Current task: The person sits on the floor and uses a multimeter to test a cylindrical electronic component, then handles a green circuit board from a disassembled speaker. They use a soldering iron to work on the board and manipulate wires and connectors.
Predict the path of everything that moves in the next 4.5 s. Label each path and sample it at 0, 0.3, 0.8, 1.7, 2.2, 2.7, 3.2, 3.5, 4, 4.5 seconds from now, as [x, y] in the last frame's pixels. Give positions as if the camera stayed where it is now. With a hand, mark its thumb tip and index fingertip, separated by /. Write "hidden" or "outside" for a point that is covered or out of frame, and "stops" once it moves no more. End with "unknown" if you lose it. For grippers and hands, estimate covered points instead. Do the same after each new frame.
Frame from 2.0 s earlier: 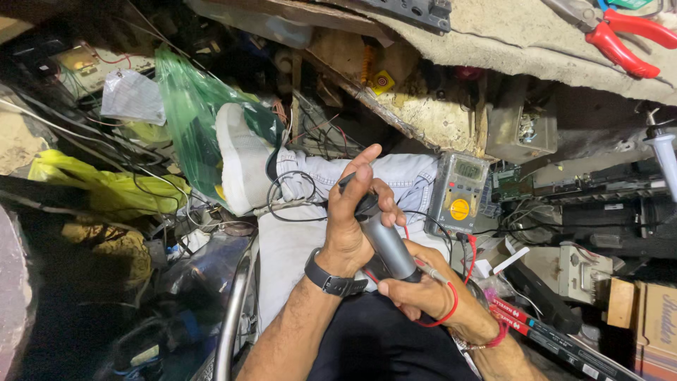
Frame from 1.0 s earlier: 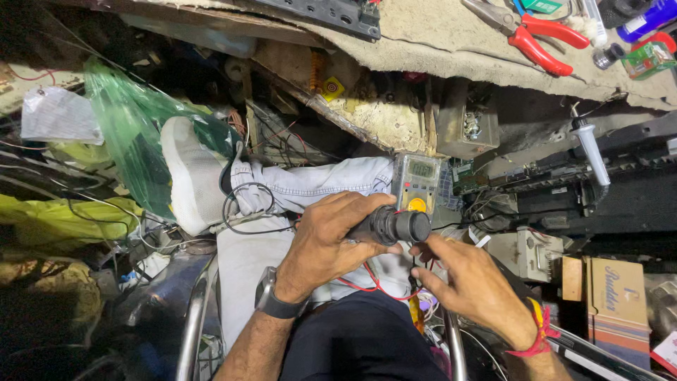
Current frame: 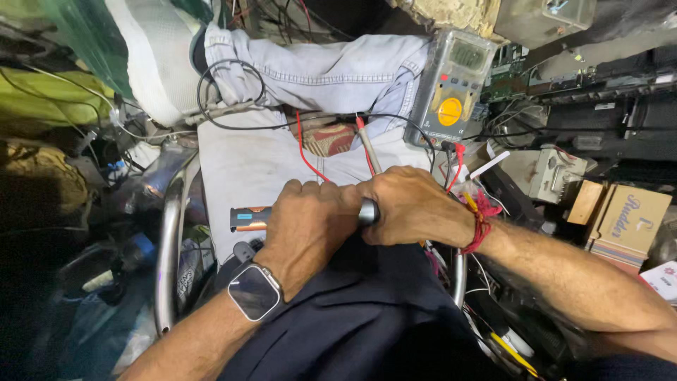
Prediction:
grey cylindrical microphone body: [323, 215] [328, 220] [330, 225] [335, 221] [333, 221] [331, 219] [339, 213] [358, 206] [358, 191] [357, 203]
left hand: [345, 207]/[338, 208] [344, 215]/[343, 214] [345, 221]/[342, 220] [349, 216]/[352, 210] [360, 207]/[353, 210] [343, 218]/[342, 215] [357, 207]/[354, 203] [355, 222]/[353, 201] [378, 212]/[376, 188] [384, 221]/[385, 185]
right hand: [371, 234]/[359, 209] [377, 233]/[374, 218] [371, 226]/[366, 204] [388, 237]/[372, 190] [378, 233]/[369, 215] [375, 231]/[372, 197] [390, 236]/[383, 192] [381, 237]/[385, 187] [352, 229]/[348, 162] [359, 245]/[343, 185]

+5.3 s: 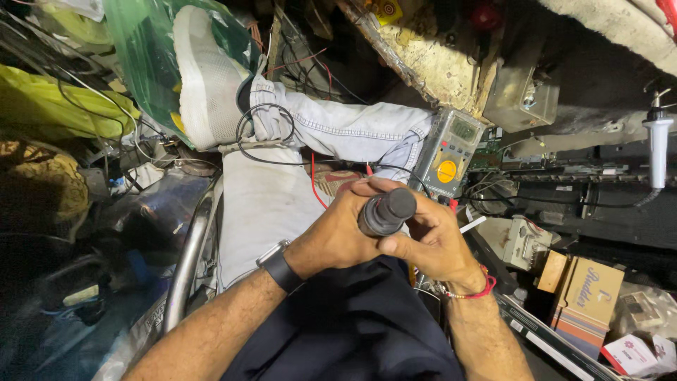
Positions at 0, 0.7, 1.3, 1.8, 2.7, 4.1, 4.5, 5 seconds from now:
grey cylindrical microphone body: [379, 216] [381, 206] [389, 206] [389, 211] [369, 215] [384, 218] [373, 226] [377, 226]
left hand: [402, 241]/[404, 222] [412, 228]/[400, 223] [406, 232]/[389, 225] [401, 233]/[390, 197] [381, 263]/[375, 244] [377, 235]/[371, 221] [392, 256]/[386, 247] [384, 251]/[377, 236]
right hand: [382, 246]/[374, 183] [413, 196]/[378, 171] [417, 216]/[385, 166] [386, 240]/[384, 189] [391, 220]/[375, 190] [381, 199]/[379, 192] [408, 222]/[421, 157] [385, 209]/[412, 176]

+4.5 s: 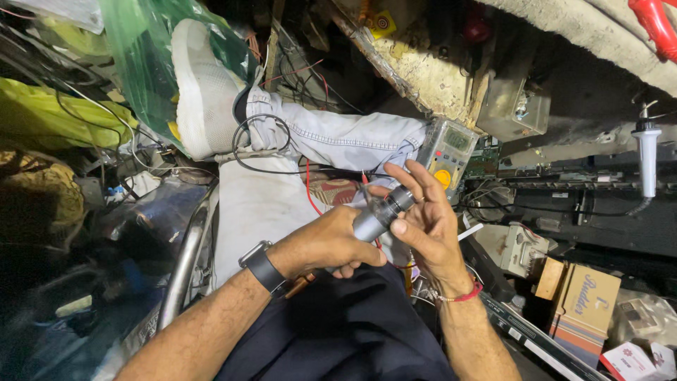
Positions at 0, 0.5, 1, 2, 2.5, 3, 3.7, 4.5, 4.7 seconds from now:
grey cylindrical microphone body: [362, 230] [367, 229] [369, 232] [374, 222] [376, 223] [354, 235] [361, 230] [368, 227] [370, 226]
left hand: [382, 259]/[376, 250] [374, 254]/[367, 239] [385, 254]/[379, 234] [399, 232]/[384, 196] [382, 212]/[371, 219] [365, 258]/[374, 228] [373, 250]/[378, 226] [390, 230]/[382, 211] [390, 225]/[379, 205]
right hand: [396, 225]/[409, 160] [374, 212]/[402, 179] [385, 229]/[394, 192] [427, 192]/[379, 192] [416, 191]/[382, 194] [380, 241]/[372, 209] [390, 229]/[373, 217] [413, 212]/[383, 195] [385, 238]/[387, 193]

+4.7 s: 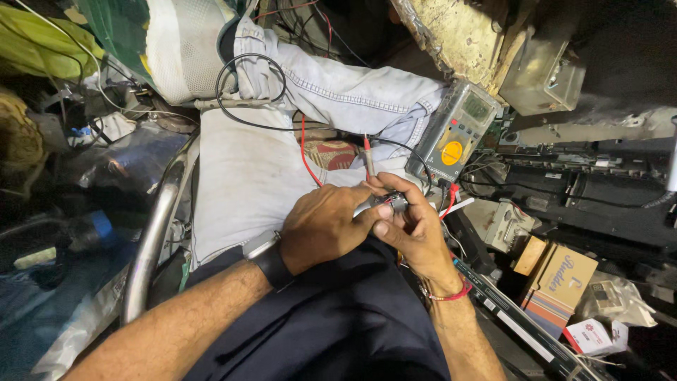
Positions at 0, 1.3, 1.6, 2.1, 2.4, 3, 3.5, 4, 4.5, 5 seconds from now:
grey cylindrical microphone body: [362, 212] [355, 221] [352, 224] [351, 220] [349, 221] [353, 219] [349, 222] [341, 222] stops
left hand: [386, 213]/[374, 190] [366, 239]/[346, 220] [367, 241]/[352, 219] [371, 239]/[357, 209] [371, 246]/[355, 216] [369, 235]/[352, 214] [371, 232]/[358, 213] [370, 234]/[362, 211] [370, 239]/[355, 202] [375, 236]/[362, 205]
right hand: [376, 225]/[383, 177] [369, 219]/[373, 201] [369, 199]/[369, 201] [376, 234]/[386, 208] [376, 231]/[387, 191] [372, 195]/[370, 198] [377, 207]/[370, 199] [376, 223]/[373, 201] [393, 189]/[382, 196] [379, 224]/[376, 201]

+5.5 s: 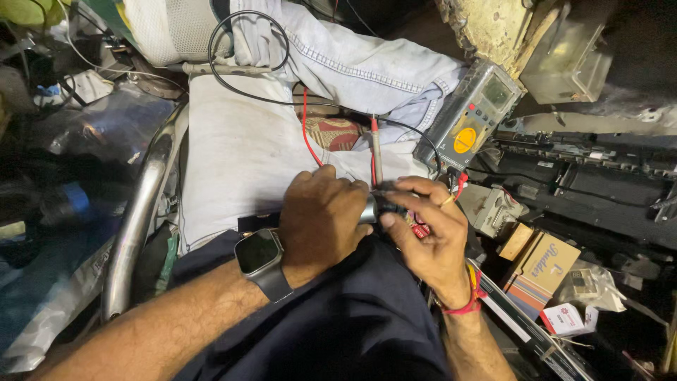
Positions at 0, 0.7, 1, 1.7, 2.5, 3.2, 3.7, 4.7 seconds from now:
grey cylindrical microphone body: [330, 214] [331, 215] [331, 213] [326, 211] [328, 212] [331, 211] [352, 209] [367, 161]
left hand: [371, 231]/[363, 199] [356, 214]/[351, 203] [361, 210]/[355, 203] [365, 219]/[356, 200] [366, 219]/[356, 201] [366, 206]/[361, 201] [389, 236]/[364, 205] [385, 166]/[385, 125]
right hand: [385, 217]/[391, 197] [371, 221]/[381, 207] [382, 207]/[392, 202] [380, 210]/[385, 205] [377, 218]/[390, 203] [471, 179]/[477, 179] [493, 217]/[493, 207] [359, 214]/[348, 174]

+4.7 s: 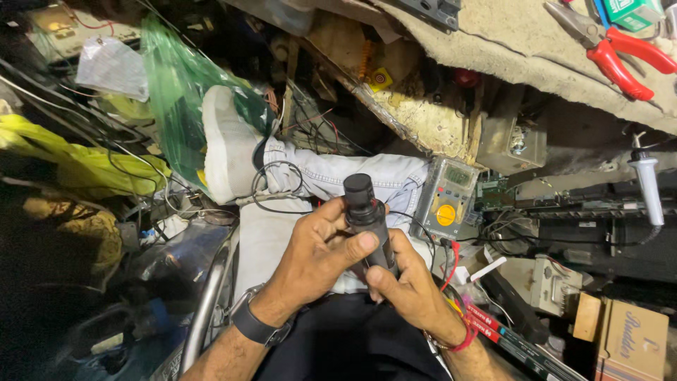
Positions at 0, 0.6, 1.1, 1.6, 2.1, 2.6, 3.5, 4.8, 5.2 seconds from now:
grey cylindrical microphone body: [370, 233] [346, 234] [344, 237] [352, 273] [354, 247] [354, 242] [373, 248] [347, 232] [336, 221]
left hand: [369, 238]/[378, 209] [329, 216]/[348, 189] [363, 226]/[358, 216] [323, 285]/[377, 248] [368, 257]/[370, 247] [394, 247]/[386, 233] [414, 285]/[412, 256] [344, 185]/[346, 194] [326, 174]/[331, 186]
right hand: [371, 270]/[366, 241] [355, 267]/[345, 242] [335, 241]/[325, 221] [371, 310]/[357, 291] [342, 303]/[339, 283] [353, 262]/[360, 243] [353, 315]/[352, 284] [403, 264]/[358, 259] [386, 243]/[351, 230]

